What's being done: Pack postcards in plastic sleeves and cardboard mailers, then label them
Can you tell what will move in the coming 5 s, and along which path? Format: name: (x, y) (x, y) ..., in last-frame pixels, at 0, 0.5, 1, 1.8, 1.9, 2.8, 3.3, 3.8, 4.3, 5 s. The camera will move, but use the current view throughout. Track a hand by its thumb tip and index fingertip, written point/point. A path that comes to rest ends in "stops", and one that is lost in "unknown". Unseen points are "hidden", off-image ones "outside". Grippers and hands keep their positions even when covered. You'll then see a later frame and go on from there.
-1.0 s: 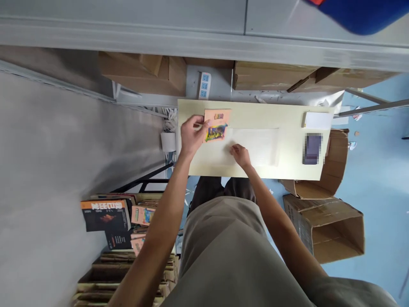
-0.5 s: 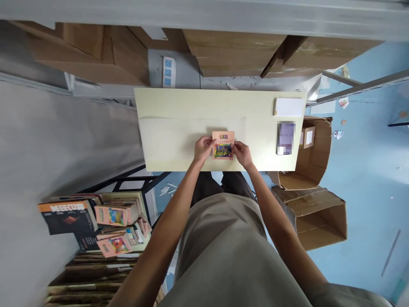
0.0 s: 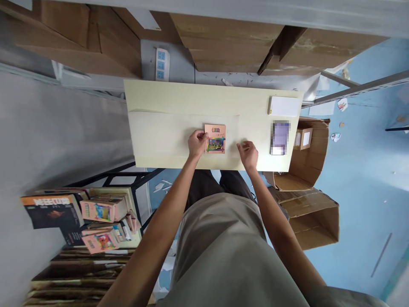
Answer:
pink illustrated postcard pack: (215, 139) (212, 138) (213, 132) (213, 131) (213, 131) (192, 136) (193, 138) stops
translucent plastic wrap sheet: (192, 140) (194, 137) (213, 128) (212, 130) (213, 129) (191, 135) (192, 137) stops
yellow and black utility knife: hidden hidden hidden hidden hidden hidden hidden outside outside (265, 105)
left hand: (207, 133)/(205, 133) (205, 132)/(203, 132) (210, 137)/(207, 139) (224, 148)/(216, 141) (222, 149)/(218, 142) (195, 150)/(196, 151) (203, 158)/(206, 163) (255, 111)/(256, 113) outside (176, 138)/(176, 128)
right hand: (239, 143)/(242, 144) (222, 147)/(221, 151) (211, 145)/(210, 147) (220, 127)/(223, 121) (221, 128)/(223, 121) unknown

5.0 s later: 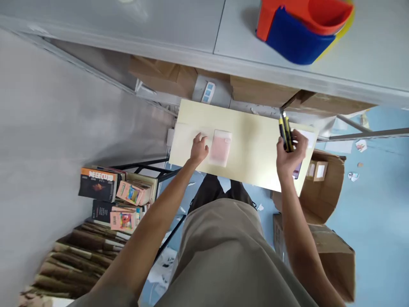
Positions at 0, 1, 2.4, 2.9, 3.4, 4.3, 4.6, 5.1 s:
pink illustrated postcard pack: (220, 149) (220, 149) (218, 150) (243, 168) (243, 168) (222, 150) (221, 153) (179, 145)
translucent plastic wrap sheet: (220, 148) (220, 148) (218, 149) (243, 168) (243, 168) (222, 149) (221, 152) (179, 144)
yellow and black utility knife: (286, 133) (214, 140) (233, 164) (408, 70) (372, 51) (383, 55) stops
left hand: (208, 146)/(209, 138) (206, 147)/(214, 135) (214, 146)/(222, 141) (335, 102)/(351, 104) (308, 107)/(320, 112) (217, 156)/(217, 149) (219, 157)/(220, 152) (192, 139)/(204, 139)
right hand: (282, 139)/(292, 129) (213, 146)/(216, 136) (234, 172)/(235, 159) (381, 93)/(406, 67) (376, 56)/(381, 44) (227, 154)/(229, 153) (228, 154)/(231, 155) (210, 149)/(219, 148)

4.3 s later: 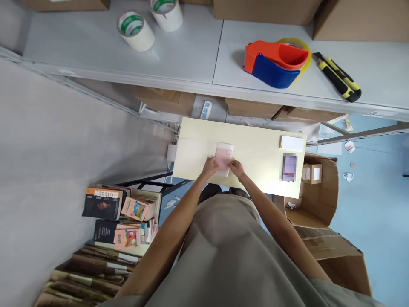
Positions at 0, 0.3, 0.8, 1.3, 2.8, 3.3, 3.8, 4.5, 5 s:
pink illustrated postcard pack: (223, 159) (223, 162) (200, 154) (197, 147) (219, 152) (205, 153) (191, 148) (188, 138) (194, 141)
translucent plastic wrap sheet: (223, 159) (223, 161) (200, 153) (197, 147) (219, 152) (205, 153) (191, 148) (188, 137) (194, 141)
left hand: (218, 166)/(218, 159) (220, 167)/(220, 161) (197, 151)/(206, 150) (201, 154)/(204, 156) (205, 153)/(205, 150) (203, 156)/(207, 154) (179, 150)/(185, 148) (177, 152)/(181, 152) (145, 199)/(155, 196)
right hand: (228, 163)/(229, 162) (228, 163)/(231, 163) (214, 158)/(221, 157) (205, 153)/(213, 149) (230, 154)/(227, 160) (210, 154)/(209, 151) (192, 152)/(198, 150) (184, 151)/(190, 151) (163, 189)/(169, 184)

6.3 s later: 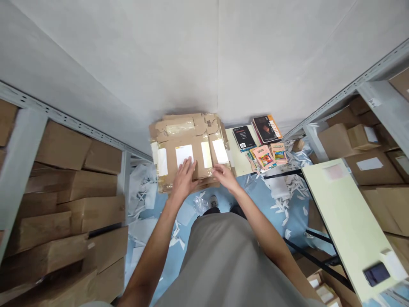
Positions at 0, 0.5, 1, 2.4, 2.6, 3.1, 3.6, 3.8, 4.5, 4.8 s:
cardboard mailer box with white labels: (192, 159) (191, 152) (196, 159) (381, 211) (380, 209) (375, 205) (375, 205) (378, 205) (384, 213) (385, 213)
left hand: (200, 178)/(197, 161) (195, 162)/(188, 144) (202, 151)/(200, 139) (360, 189)/(349, 181) (364, 188)/(355, 183) (358, 187)/(362, 186) (362, 184)/(357, 183) (366, 186)/(355, 183) (376, 202)/(362, 195) (375, 200)/(367, 190)
right hand: (209, 170)/(211, 167) (218, 159)/(221, 156) (220, 164)/(220, 165) (396, 239)/(388, 237) (389, 236)/(383, 236) (380, 226)/(376, 225) (397, 232)/(380, 225) (404, 229)/(384, 222) (401, 227)/(393, 227) (398, 229)/(392, 228)

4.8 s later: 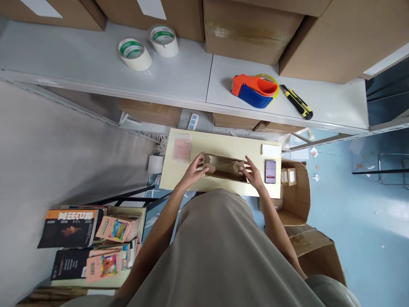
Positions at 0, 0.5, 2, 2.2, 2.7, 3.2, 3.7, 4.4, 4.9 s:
orange and blue tape dispenser: (255, 90) (255, 90) (255, 90) (255, 90) (255, 90) (255, 90) (254, 89) (223, 151) (211, 171)
left hand: (209, 168)/(204, 153) (207, 174)/(201, 154) (209, 160)/(209, 152) (209, 160)/(209, 152) (209, 159)/(209, 152) (213, 146)/(215, 135) (235, 119)/(240, 109) (222, 169)/(220, 167) (190, 159)/(201, 160)
right hand: (240, 167)/(245, 155) (243, 170)/(246, 155) (241, 162)/(241, 158) (242, 162)/(241, 158) (242, 161)/(242, 159) (252, 143)/(252, 135) (250, 101)/(257, 87) (219, 160)/(226, 155) (208, 181)/(218, 172)

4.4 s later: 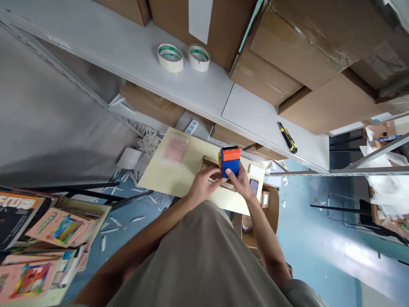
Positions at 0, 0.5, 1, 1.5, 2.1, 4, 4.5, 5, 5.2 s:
cardboard mailer box with white labels: (213, 169) (213, 169) (213, 169) (213, 169) (213, 169) (222, 183) (221, 181) (222, 182) (224, 184)
orange and blue tape dispenser: (230, 162) (215, 177) (209, 179) (214, 175) (229, 171) (209, 174) (237, 186) (237, 188) (240, 189)
left hand: (228, 177)/(223, 176) (202, 162)/(207, 165) (197, 170)/(199, 172) (194, 165)/(197, 169) (192, 162)/(192, 166) (211, 180)/(215, 168) (209, 182)/(210, 172) (211, 174)/(207, 165) (212, 173)/(210, 175)
right hand: (227, 169)/(229, 166) (212, 186)/(219, 181) (205, 180)/(217, 183) (206, 175)/(223, 181) (218, 170)/(236, 178) (200, 173)/(220, 178) (227, 184)/(242, 191) (226, 186)/(239, 190) (230, 185)/(240, 188)

